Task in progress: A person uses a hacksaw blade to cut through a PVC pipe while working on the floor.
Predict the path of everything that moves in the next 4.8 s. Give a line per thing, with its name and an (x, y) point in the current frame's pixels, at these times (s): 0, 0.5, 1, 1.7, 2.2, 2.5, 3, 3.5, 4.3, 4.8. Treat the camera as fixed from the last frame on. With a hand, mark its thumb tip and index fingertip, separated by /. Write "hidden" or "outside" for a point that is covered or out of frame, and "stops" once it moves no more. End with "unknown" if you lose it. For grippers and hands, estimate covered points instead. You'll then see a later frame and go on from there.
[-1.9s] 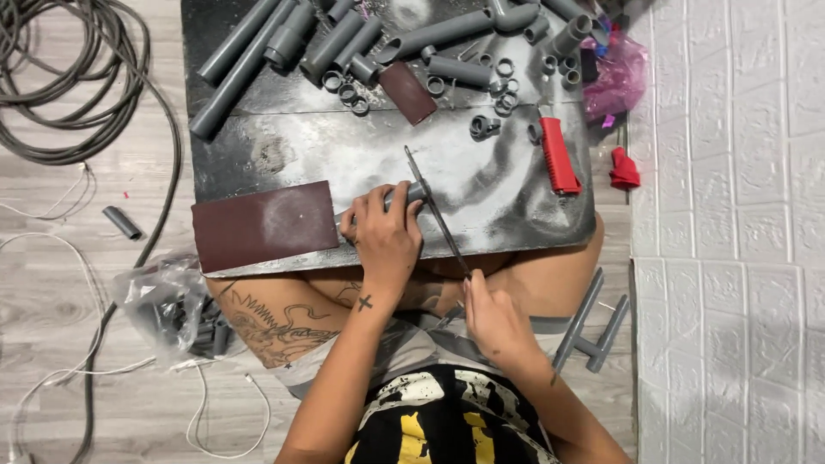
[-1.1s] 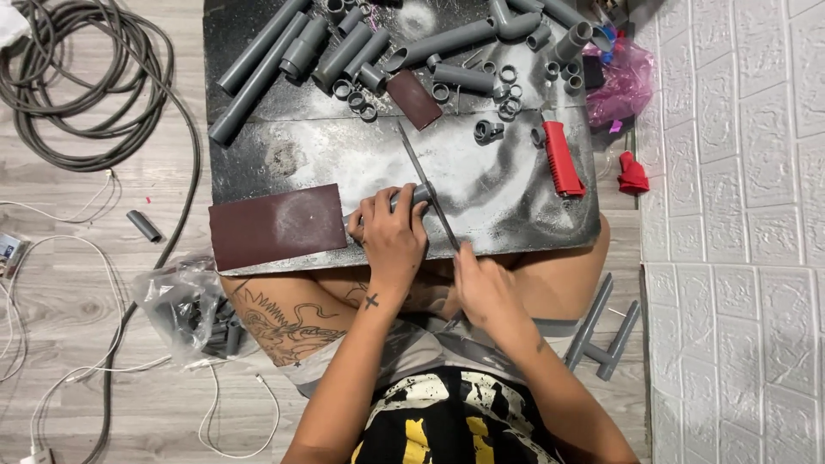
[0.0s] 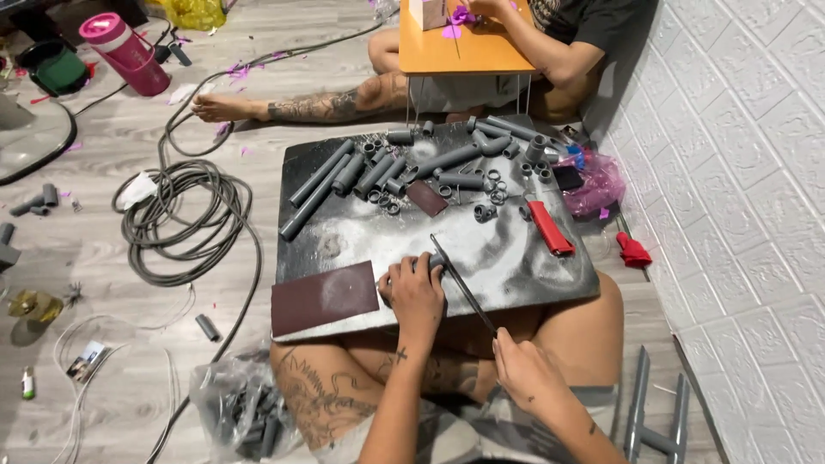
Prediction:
hacksaw blade: (467, 289) (449, 254) (438, 235) (452, 254) (451, 245) (445, 239) (435, 236) (466, 266) (459, 258) (426, 228)
short gray PVC pipe: (415, 272) (410, 250) (406, 248) (413, 246) (420, 246) (421, 250) (419, 244) (417, 237) stops
left hand: (437, 269)/(427, 255) (432, 250)/(424, 233) (433, 243)/(422, 227) (435, 241)/(425, 228) (444, 244)/(434, 229) (442, 246)/(427, 227) (429, 249)/(418, 230) (423, 238)/(413, 220) stops
right hand: (498, 347)/(506, 352) (475, 307)/(482, 307) (464, 285)/(473, 281) (484, 303)/(492, 301) (481, 294)/(488, 286) (472, 283)/(481, 276) (468, 268)/(476, 261) (515, 301)/(517, 287) (505, 289)/(507, 282) (461, 259)/(471, 259)

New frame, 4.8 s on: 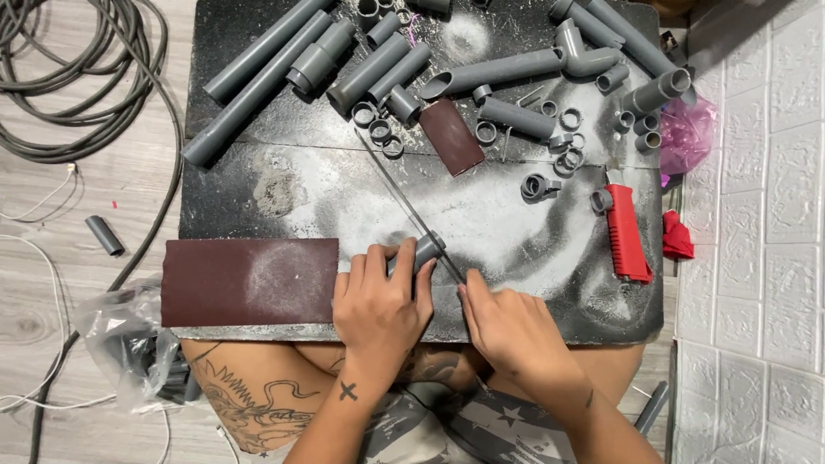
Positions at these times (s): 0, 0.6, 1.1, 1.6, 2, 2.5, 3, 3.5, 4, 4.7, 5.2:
hacksaw blade: (420, 224) (473, 293) (436, 241) (475, 310) (465, 274) (443, 264) (448, 274) (447, 260) (452, 271) (454, 272) (445, 248)
left hand: (420, 258)/(406, 233) (428, 259)/(409, 236) (428, 262)/(411, 243) (425, 260)/(408, 238) (431, 265)/(416, 242) (430, 265)/(415, 242) (427, 261)/(413, 243) (437, 269)/(418, 250) (437, 268)/(419, 249) stops
right hand: (463, 293)/(478, 289) (519, 371)/(526, 359) (470, 309)/(480, 285) (519, 398)/(526, 385) (499, 364)/(505, 357) (474, 349)/(476, 346) (478, 364)/(488, 341) (479, 339)/(478, 331) (484, 355)/(486, 340) (486, 354)/(488, 336) (469, 326)/(468, 304)

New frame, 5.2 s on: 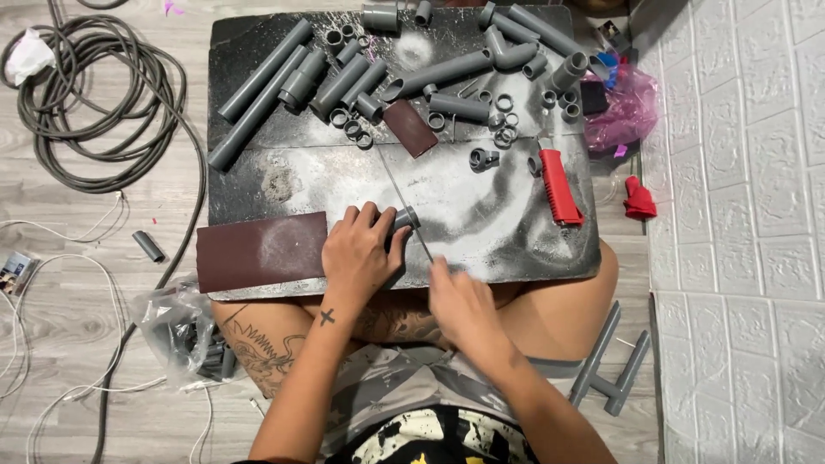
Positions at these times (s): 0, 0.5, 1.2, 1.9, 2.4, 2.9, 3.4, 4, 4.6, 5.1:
hacksaw blade: (412, 217) (407, 208) (416, 226) (419, 224) (410, 208) (423, 225) (420, 222) (423, 231) (418, 208) (417, 198)
short gray PVC pipe: (387, 227) (384, 229) (383, 227) (384, 223) (384, 220) (386, 212) (387, 209) (388, 204) (385, 194) (388, 194)
left hand: (406, 228)/(391, 213) (406, 228)/(391, 214) (405, 226)/(391, 212) (407, 222)/(392, 207) (406, 222)/(391, 207) (408, 215)/(394, 198) (409, 212)/(396, 195) (405, 207)/(392, 190) (406, 201)/(393, 183) (406, 198)/(394, 182)
right hand: (435, 275)/(438, 263) (427, 261)/(433, 252) (433, 283)/(440, 279) (443, 294)/(451, 287) (431, 266)/(434, 258) (445, 303)/(450, 284) (433, 289)/(445, 276) (435, 296)/(444, 282) (431, 261)/(435, 257) (428, 257)/(433, 250)

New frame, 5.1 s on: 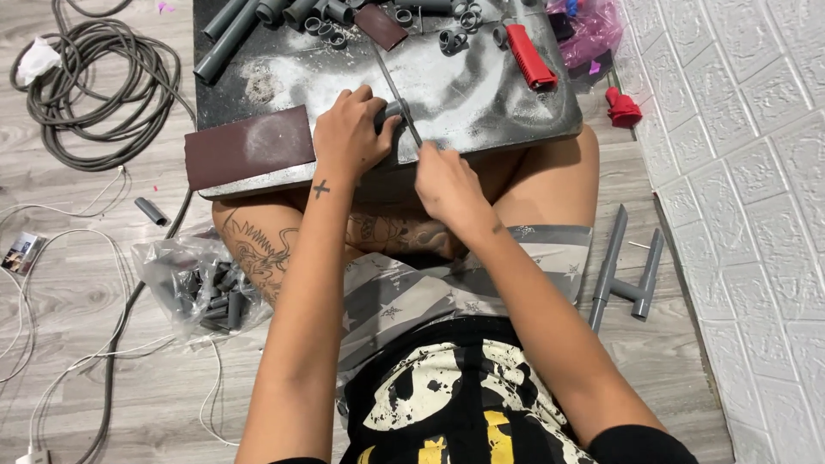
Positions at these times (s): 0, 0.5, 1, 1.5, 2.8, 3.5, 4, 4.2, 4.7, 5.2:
hacksaw blade: (401, 104) (406, 115) (415, 132) (416, 133) (402, 105) (400, 97) (402, 97) (419, 137) (408, 113) (401, 94)
right hand: (422, 160)/(428, 165) (435, 179)/(438, 183) (440, 189)/(446, 207) (442, 190)/(449, 205) (429, 165)/(431, 172) (428, 162)/(425, 153) (429, 158)/(427, 160) (447, 192)/(453, 210) (439, 175)/(438, 180) (423, 155)/(422, 154)

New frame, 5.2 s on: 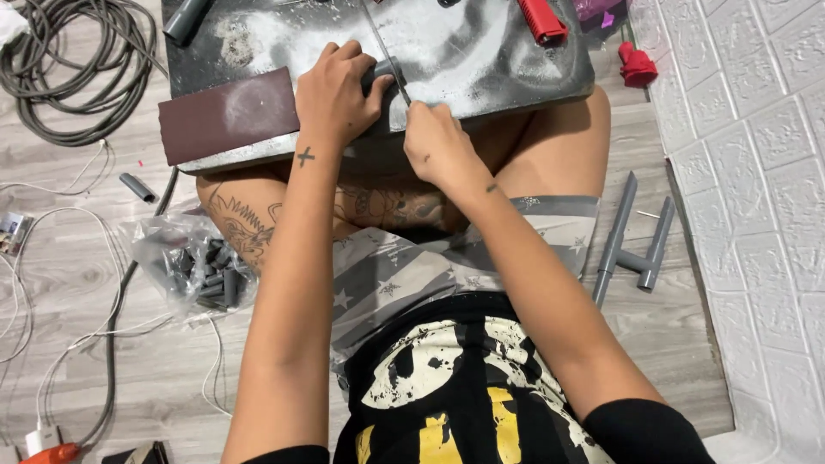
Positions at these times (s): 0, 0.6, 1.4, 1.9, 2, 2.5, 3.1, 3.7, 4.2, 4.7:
hacksaw blade: (389, 59) (412, 101) (408, 101) (408, 105) (395, 70) (392, 72) (408, 112) (403, 109) (395, 96) (400, 95)
short gray PVC pipe: (366, 79) (369, 79) (366, 79) (365, 75) (364, 77) (363, 78) (359, 78) (353, 85) stops
left hand: (383, 74)/(367, 69) (385, 72)/(369, 68) (384, 72)/(367, 66) (381, 69)/(365, 64) (383, 71)/(367, 64) (380, 73)/(365, 67) (378, 73)/(360, 67) (372, 88)/(367, 74) (365, 79)/(356, 66) (368, 71)/(358, 77)
right hand: (417, 127)/(416, 127) (440, 164)/(446, 182) (434, 170)/(440, 178) (441, 179)/(440, 181) (429, 151)/(428, 155) (424, 153)/(422, 151) (446, 194)/(446, 187) (434, 188)/(443, 172) (434, 154)/(445, 158) (442, 193)/(450, 171)

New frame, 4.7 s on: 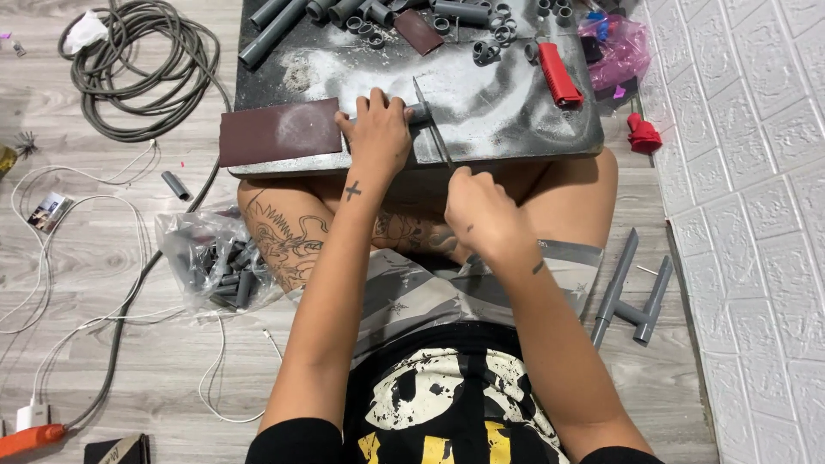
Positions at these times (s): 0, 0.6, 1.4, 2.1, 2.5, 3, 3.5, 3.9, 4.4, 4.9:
hacksaw blade: (436, 130) (436, 125) (437, 129) (436, 134) (437, 135) (443, 155) (443, 158) (443, 153) (420, 107) (430, 129)
right hand: (461, 218)/(469, 201) (460, 212)/(472, 177) (464, 220)/(463, 207) (458, 197)/(463, 205) (462, 203)/(465, 206) (464, 223)/(471, 233) (461, 222)/(471, 234) (460, 220)/(468, 233) (445, 186)/(444, 179) (454, 193)/(459, 203)

